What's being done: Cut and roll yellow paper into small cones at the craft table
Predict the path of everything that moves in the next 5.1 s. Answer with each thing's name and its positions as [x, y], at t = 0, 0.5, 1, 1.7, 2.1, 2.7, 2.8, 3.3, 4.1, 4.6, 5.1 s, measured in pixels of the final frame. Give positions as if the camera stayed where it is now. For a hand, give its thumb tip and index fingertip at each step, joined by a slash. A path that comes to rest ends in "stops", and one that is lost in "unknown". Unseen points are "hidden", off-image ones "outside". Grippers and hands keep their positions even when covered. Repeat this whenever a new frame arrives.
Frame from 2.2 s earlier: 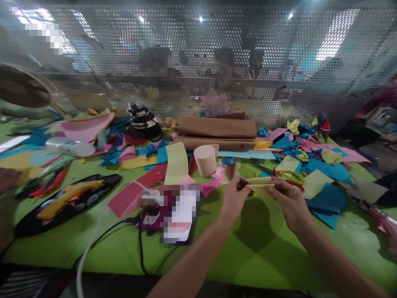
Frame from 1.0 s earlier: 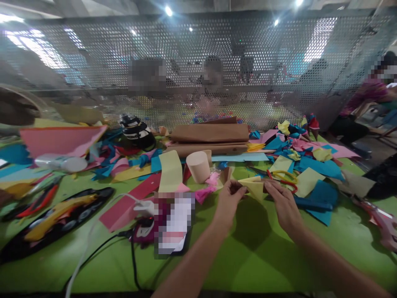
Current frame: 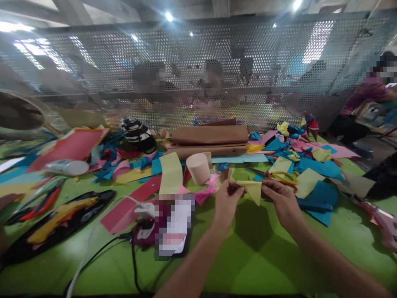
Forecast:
left hand: [244, 188]/[240, 188] [244, 188]/[241, 190] [244, 188]/[241, 189] [243, 189]/[239, 189] [243, 189]/[238, 189] [244, 189]/[239, 190] [244, 189]/[239, 189] [245, 187]/[243, 184] [245, 187]/[244, 186] [249, 190]/[248, 189] [252, 192]/[251, 191]
right hand: [262, 186]/[260, 184] [261, 188]/[261, 185] [260, 189]/[260, 186] [260, 190]/[260, 187] [262, 188]/[260, 187] [260, 188]/[260, 189] [260, 188]/[260, 189] [261, 189]/[260, 189] [261, 189]/[260, 189] [258, 192]/[257, 187] [258, 193]/[257, 191]

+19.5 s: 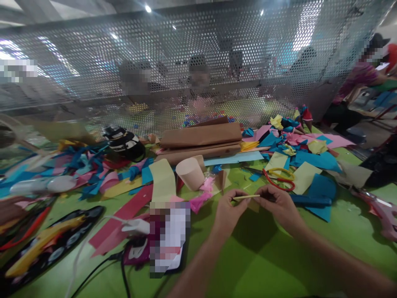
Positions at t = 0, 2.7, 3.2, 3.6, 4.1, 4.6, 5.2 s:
small yellow paper piece: [251, 200] hidden hidden hidden [263, 214] [258, 190] [261, 180]
right hand: [255, 197]/[257, 198] [195, 239]/[187, 248] [197, 239]/[189, 246] [189, 244]/[176, 255] [253, 183]/[249, 183] [262, 186]/[263, 185] [266, 183]/[266, 183]

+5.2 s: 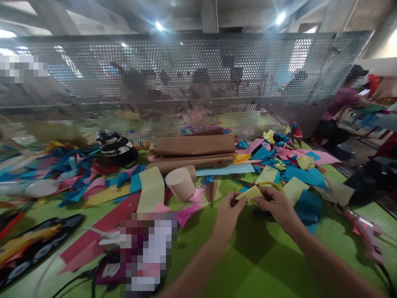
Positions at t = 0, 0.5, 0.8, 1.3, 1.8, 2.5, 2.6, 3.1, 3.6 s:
right hand: [254, 197]/[255, 198] [251, 201]/[258, 205] [251, 202]/[258, 207] [253, 199]/[260, 211] [255, 197]/[257, 197] [256, 195]/[257, 194] [256, 196]/[257, 195] [255, 197]/[257, 197] [255, 197]/[257, 199]

